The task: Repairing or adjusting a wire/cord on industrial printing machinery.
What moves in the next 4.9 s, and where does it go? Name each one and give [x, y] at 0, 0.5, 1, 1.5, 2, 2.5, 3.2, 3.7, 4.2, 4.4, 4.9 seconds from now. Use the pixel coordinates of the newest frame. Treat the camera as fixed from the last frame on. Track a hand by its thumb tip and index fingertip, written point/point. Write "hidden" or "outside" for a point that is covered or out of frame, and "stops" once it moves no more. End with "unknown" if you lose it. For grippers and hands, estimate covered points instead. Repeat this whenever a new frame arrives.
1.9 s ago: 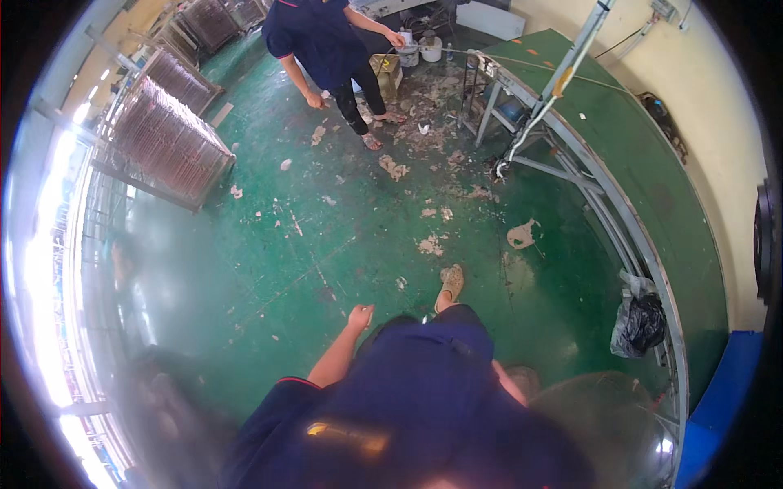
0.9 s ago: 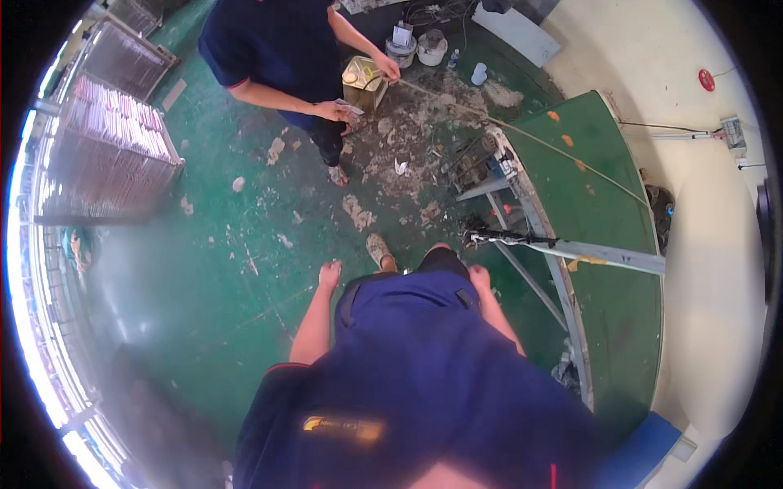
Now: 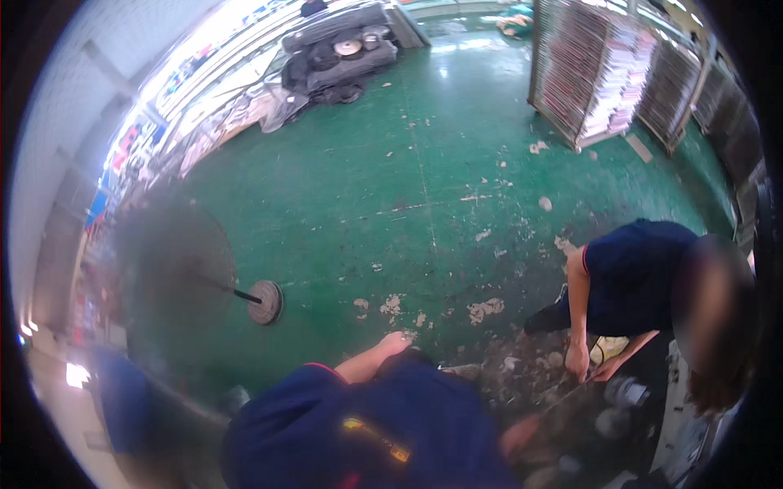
long thin beige strip: [557, 402] [572, 405] [566, 396] [550, 399] [549, 392] [549, 388] [553, 392] stops
left hand: [421, 335]/[413, 335] [411, 375]/[405, 377] [531, 423]/[544, 419] [412, 359]/[409, 365] [407, 375]/[400, 378] [415, 375]/[407, 380] [419, 376]/[412, 375] stops
right hand: [530, 427]/[523, 429] [548, 417]/[536, 421] [552, 412]/[541, 412] [533, 419]/[521, 420] [529, 416]/[517, 418] [528, 416]/[515, 419] [533, 419]/[521, 420] stops

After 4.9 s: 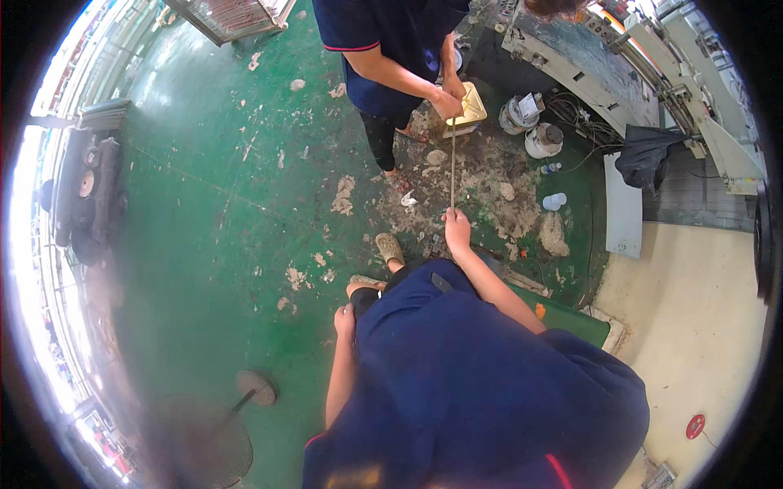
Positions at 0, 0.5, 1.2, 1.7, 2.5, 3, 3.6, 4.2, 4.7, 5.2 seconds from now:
long thin beige strip: [453, 171] [447, 172] [449, 170] [454, 167] [452, 158] [446, 167] [443, 176] [427, 193] [359, 255] [356, 240]
small white tool: hidden hidden hidden hidden hidden hidden [418, 199] [399, 236] [383, 265] [383, 273]
left hand: [350, 302]/[349, 306] [349, 300]/[347, 305] [352, 295]/[352, 301] [360, 297]/[356, 302] [347, 294]/[346, 301] [351, 291]/[347, 297] [438, 202]/[447, 207] [421, 211]/[426, 221] [384, 260]/[394, 259] [394, 260]/[395, 260]
right hand: [450, 207]/[444, 220] [445, 206]/[441, 216] [447, 199]/[443, 210] [451, 198]/[445, 208] [449, 192]/[442, 206] [445, 201]/[439, 215] [439, 225]/[432, 236] [422, 233]/[420, 245] [406, 267]/[410, 274] [408, 263]/[403, 260]

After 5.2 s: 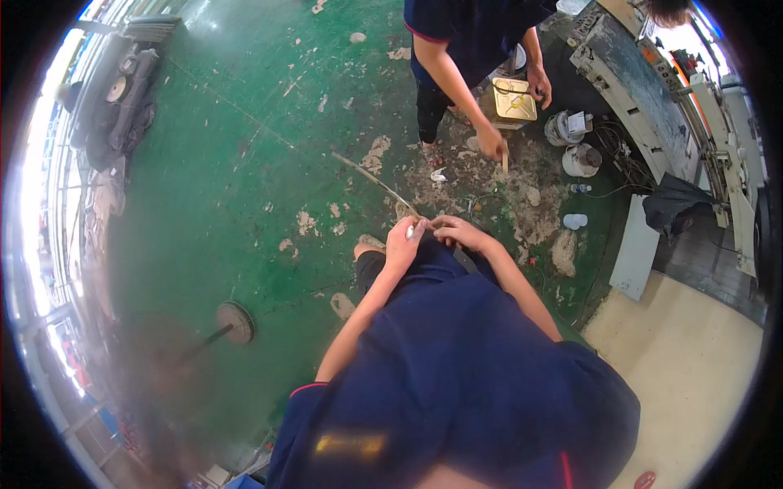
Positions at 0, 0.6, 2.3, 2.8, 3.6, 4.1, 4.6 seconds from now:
long thin beige strip: [391, 193] [449, 216] [488, 203] [495, 214] [514, 219] [515, 220] [506, 223]
small white tool: [410, 232] [436, 239] [459, 230] [471, 238] [488, 235] [490, 236] hidden
left hand: [425, 223]/[425, 223] [452, 237]/[449, 230] [477, 228]/[474, 226] [488, 239]/[484, 235] [503, 237]/[494, 236] [503, 238]/[495, 238] [494, 240]/[490, 240]
right hand: [437, 231]/[431, 226] [453, 171]/[443, 179] [530, 176]/[518, 172] [529, 180]/[516, 176] [546, 188]/[534, 179] [552, 198]/[534, 189] [523, 207]/[516, 205]

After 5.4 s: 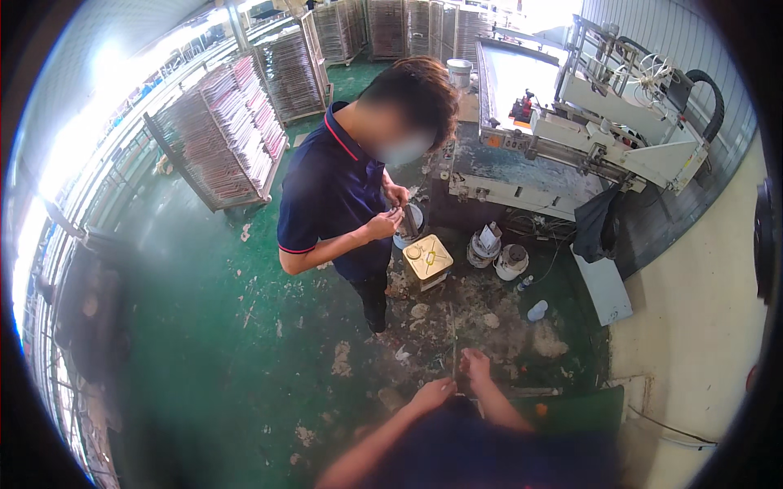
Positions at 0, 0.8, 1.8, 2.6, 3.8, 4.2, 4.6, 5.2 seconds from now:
long thin beige strip: [454, 357] [453, 357] [446, 350] [438, 354] [437, 351] [429, 339] [453, 322] [441, 277]
small white tool: hidden hidden [442, 389] [439, 392] [439, 390] [433, 376] [442, 347] hidden
left hand: [454, 384]/[452, 387] [455, 385]/[453, 387] [451, 386]/[451, 390] [450, 387]/[448, 392] [450, 387]/[447, 392] [445, 370]/[447, 376] [448, 340]/[455, 342] [357, 441]/[357, 443]
right hand: [465, 350]/[463, 352] [464, 361]/[456, 372] [462, 363]/[451, 376] [448, 361]/[442, 373] [442, 373]/[437, 381] [449, 378]/[445, 390] [459, 354]/[453, 369] [444, 292]/[441, 306]

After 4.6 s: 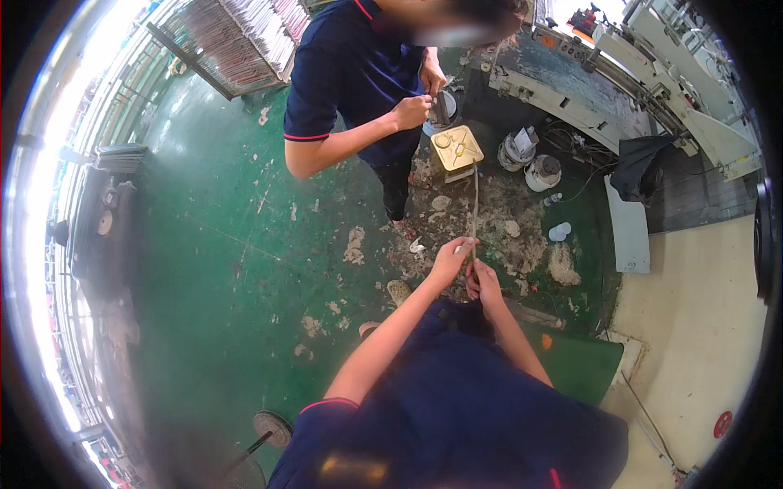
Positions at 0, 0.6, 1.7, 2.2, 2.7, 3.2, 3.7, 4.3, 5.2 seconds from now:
long thin beige strip: [475, 222] [468, 170] [475, 180] [444, 198] [415, 215] [387, 231] [385, 242] [383, 234] [386, 229]
left hand: [467, 241]/[473, 245] [359, 339]/[359, 341] [356, 350]/[354, 352] [355, 348]/[353, 349] [362, 344]/[360, 345] [369, 348]/[368, 350] [366, 353]/[366, 354] [375, 302]/[380, 295] [366, 318]/[372, 321]
right hand: [477, 259]/[467, 275] [470, 187]/[464, 201] [472, 196]/[467, 208] [504, 234]/[493, 236] [487, 286]/[490, 298] [409, 247]/[414, 259] [392, 249]/[400, 263] [400, 240]/[407, 253] [403, 237]/[408, 251]

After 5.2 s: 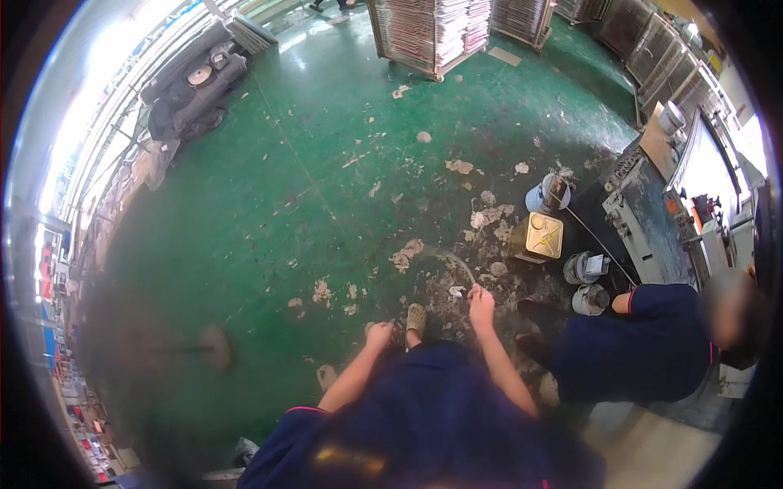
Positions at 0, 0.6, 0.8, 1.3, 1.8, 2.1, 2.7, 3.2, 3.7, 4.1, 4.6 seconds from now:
long thin beige strip: [466, 269] [501, 270] [500, 272] [497, 261] [483, 253] [487, 260] [529, 212] [512, 209] [503, 239] [491, 227] [492, 244]
right hand: [475, 285]/[469, 298] [493, 282]/[483, 295] [492, 280]/[483, 293] [492, 278]/[484, 293] [487, 279]/[478, 295] [486, 280]/[476, 295] [520, 260]/[506, 283] [528, 261]/[512, 284] [506, 266]/[495, 288] [507, 273]/[496, 296] [498, 279]/[489, 300]

